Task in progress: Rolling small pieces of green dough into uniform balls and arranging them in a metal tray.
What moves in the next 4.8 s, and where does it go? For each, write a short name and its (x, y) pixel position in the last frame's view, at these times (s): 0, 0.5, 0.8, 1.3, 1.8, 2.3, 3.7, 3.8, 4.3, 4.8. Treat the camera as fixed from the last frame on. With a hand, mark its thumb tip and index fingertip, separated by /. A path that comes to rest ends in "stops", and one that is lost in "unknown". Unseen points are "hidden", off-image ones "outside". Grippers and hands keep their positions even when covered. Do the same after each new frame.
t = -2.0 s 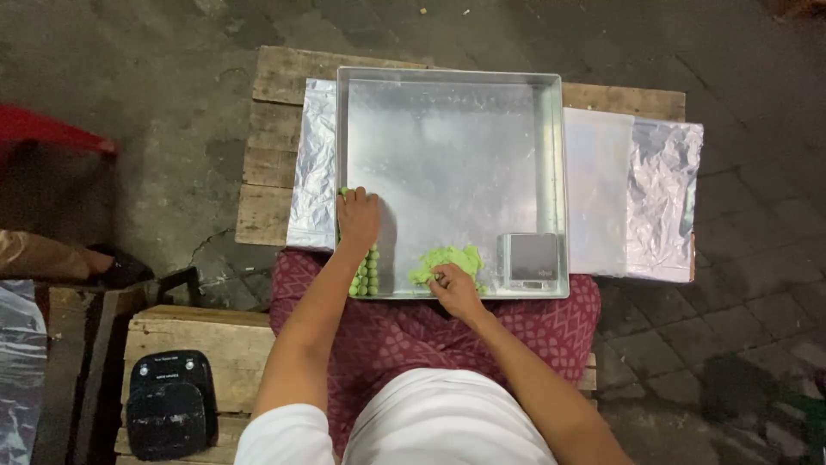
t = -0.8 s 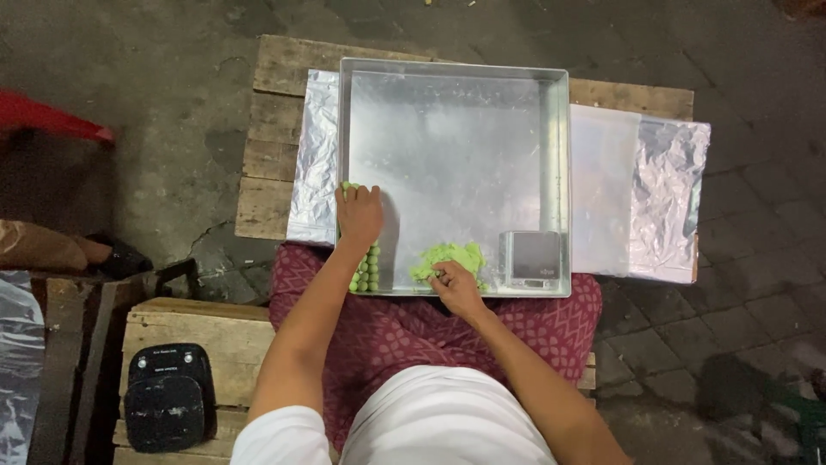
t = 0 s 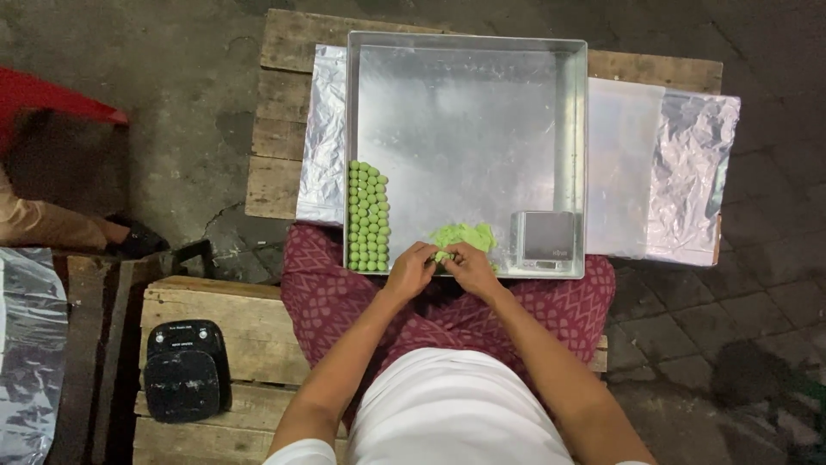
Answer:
small green dough ball: (440, 257) (458, 265) (461, 267) (493, 252) (538, 242) (549, 236) (478, 264) (475, 262) (470, 273) (483, 265)
left hand: (433, 263)/(438, 250) (430, 260)/(433, 249) (455, 270)/(452, 251) (458, 272)/(462, 269) (449, 267)/(449, 257) (444, 268)/(445, 261) (474, 267)/(477, 262) (475, 272)/(474, 258) (465, 267)/(469, 267) (488, 283)/(490, 263)
right hand: (445, 261)/(446, 250) (457, 272)/(459, 268) (465, 273)/(462, 272) (493, 254)/(496, 252) (542, 244)/(544, 240) (561, 248)/(566, 241) (487, 275)/(487, 264) (488, 273)/(486, 263) (479, 285)/(475, 270) (492, 271)/(494, 268)

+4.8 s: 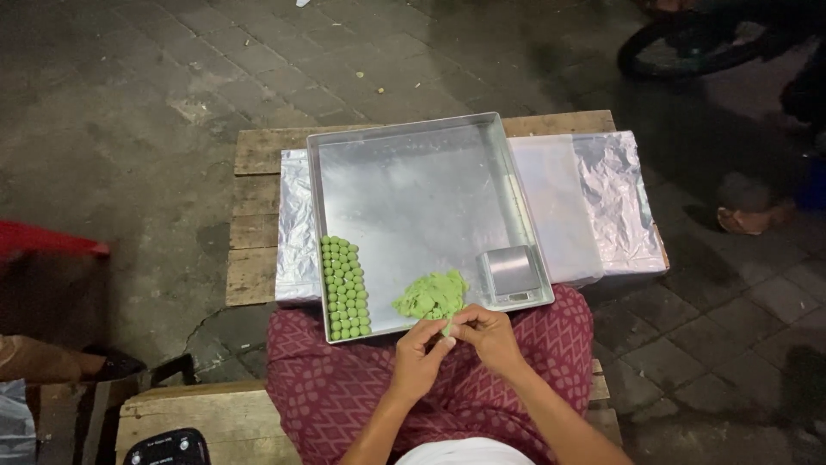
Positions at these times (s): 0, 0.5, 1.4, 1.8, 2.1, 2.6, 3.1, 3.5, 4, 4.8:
small green dough ball: (448, 329) (446, 339) (442, 340) (444, 341) (446, 349) (444, 333) (451, 341) (447, 339) (447, 341) (446, 349)
left hand: (450, 343)/(448, 324) (437, 340)/(445, 329) (441, 350)/(442, 334) (439, 343)/(444, 344) (443, 350)/(452, 352) (436, 337)/(447, 331) (443, 336)/(456, 327) (434, 331)/(450, 338) (440, 335)/(457, 342) (430, 338)/(446, 357)
right hand: (454, 331)/(454, 327) (453, 342)/(448, 334) (445, 343)/(449, 340) (445, 353)/(446, 334) (453, 350)/(454, 351) (448, 345)/(443, 327) (449, 339)/(445, 327) (444, 343)/(445, 331) (446, 337)/(446, 335) (441, 348)/(442, 341)

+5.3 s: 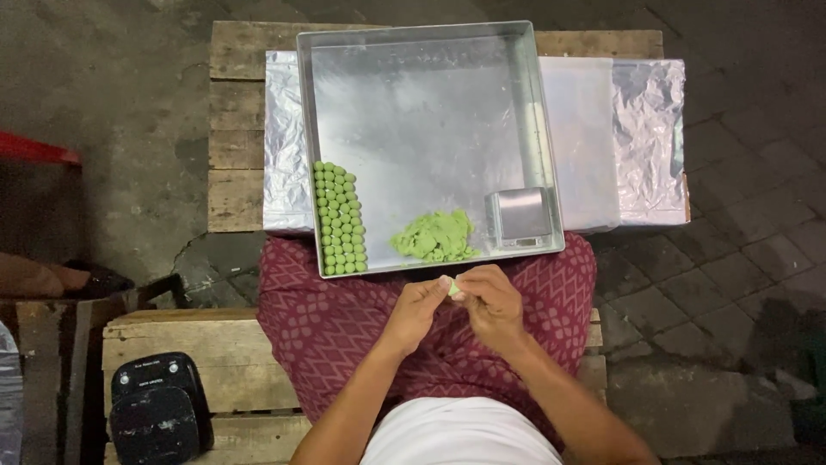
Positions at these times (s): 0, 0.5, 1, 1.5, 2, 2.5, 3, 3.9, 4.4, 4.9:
small green dough ball: (454, 288) (457, 284) (452, 319) (451, 299) (449, 306) (454, 313) (457, 296) (457, 310) (452, 311) (448, 306)
left hand: (445, 276)/(464, 292) (461, 295)/(455, 279) (454, 312)/(454, 313) (445, 287)/(449, 296) (452, 310)/(460, 303) (447, 296)/(459, 313) (458, 308)/(464, 287) (453, 309)/(466, 303) (444, 296)/(461, 305) (449, 304)/(458, 282)
right hand: (456, 289)/(455, 280) (460, 284)/(463, 285) (455, 320)/(450, 302) (449, 308)/(456, 291) (454, 300)/(450, 296) (455, 315)/(455, 305) (461, 289)/(460, 289) (455, 300)/(445, 298) (448, 313)/(446, 298) (452, 312)/(454, 299)

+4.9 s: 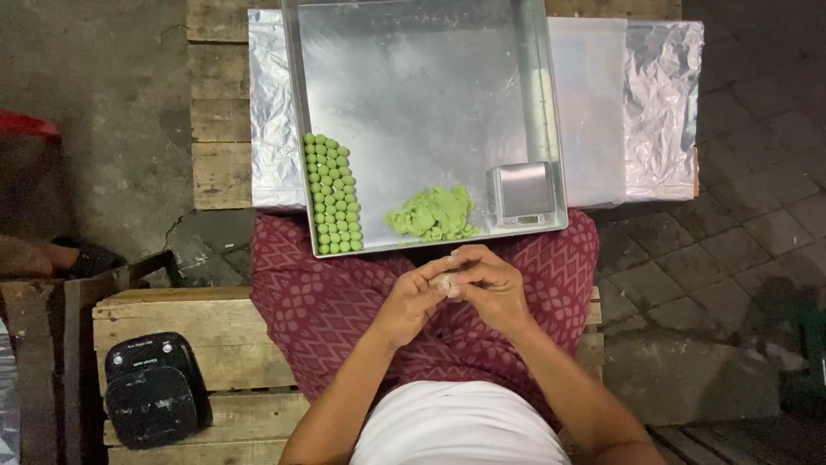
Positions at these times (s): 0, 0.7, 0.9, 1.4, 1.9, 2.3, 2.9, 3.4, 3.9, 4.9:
small green dough ball: (449, 283) (450, 279) (452, 279) (452, 287) (439, 277) (447, 282) (461, 291) (474, 299) hidden hidden
left hand: (450, 282)/(459, 259) (439, 266)/(450, 289) (444, 263)/(453, 292) (451, 283)/(463, 291) (448, 279)/(457, 268) (433, 251)/(430, 213) (471, 304)/(467, 232) (445, 299)/(471, 223) (456, 312)/(466, 216) (457, 314)/(470, 228)
right hand: (453, 289)/(455, 276) (440, 290)/(444, 261) (450, 282)/(444, 265) (448, 297)/(446, 279) (448, 293)/(455, 268) (448, 301)/(439, 241) (504, 250)/(488, 201) (531, 243)/(497, 196) (487, 250)/(478, 214) (496, 245)/(484, 200)

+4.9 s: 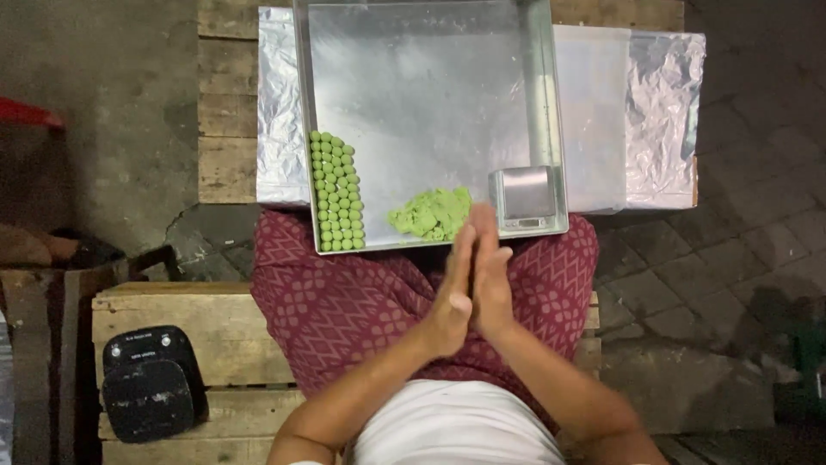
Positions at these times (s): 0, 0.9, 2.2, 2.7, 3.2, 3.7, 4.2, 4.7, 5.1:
left hand: (458, 311)/(471, 228) (487, 317)/(478, 232) (499, 302)/(479, 228) (479, 311)/(469, 237) (422, 258)/(467, 246) (469, 265)/(475, 233) (451, 264)/(470, 229) (471, 272)/(458, 218) (476, 268)/(455, 216)
right hand: (497, 245)/(485, 201) (509, 276)/(483, 214) (502, 252)/(459, 232) (501, 259)/(466, 230) (452, 265)/(466, 201) (502, 273)/(520, 196) (472, 251)/(469, 210) (480, 258)/(440, 244) (458, 274)/(443, 256)

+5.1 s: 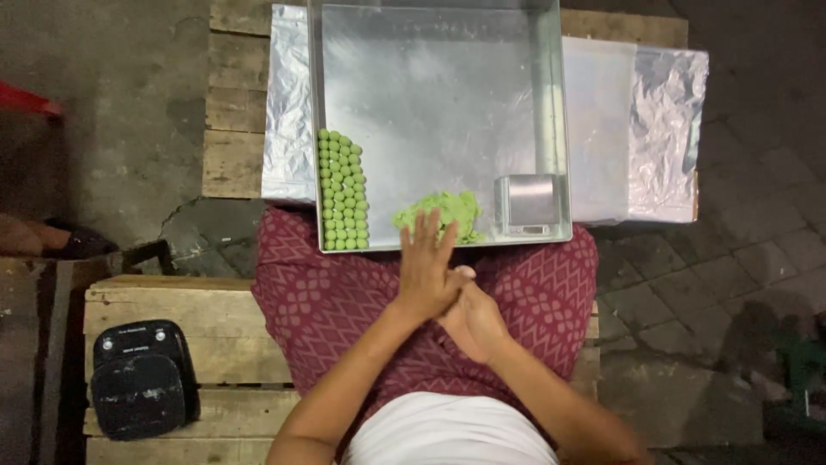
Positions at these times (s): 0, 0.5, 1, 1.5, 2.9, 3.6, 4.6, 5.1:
small green dough ball: hidden (443, 248) (373, 237) stops
small green dough piece: hidden hidden hidden hidden (444, 223) (487, 211) (539, 190) (527, 199)
left hand: (478, 272)/(459, 219) (410, 260)/(420, 257) (379, 265)/(394, 258) (363, 255)/(375, 250) (429, 234)/(441, 220) (438, 228)/(436, 218) stops
right hand: (459, 278)/(444, 259) (433, 248)/(431, 238) (381, 232)/(374, 229) (411, 235)/(405, 222) (436, 230)/(438, 218) (489, 211)/(490, 201) (549, 192)/(556, 185) (519, 206)/(523, 201)

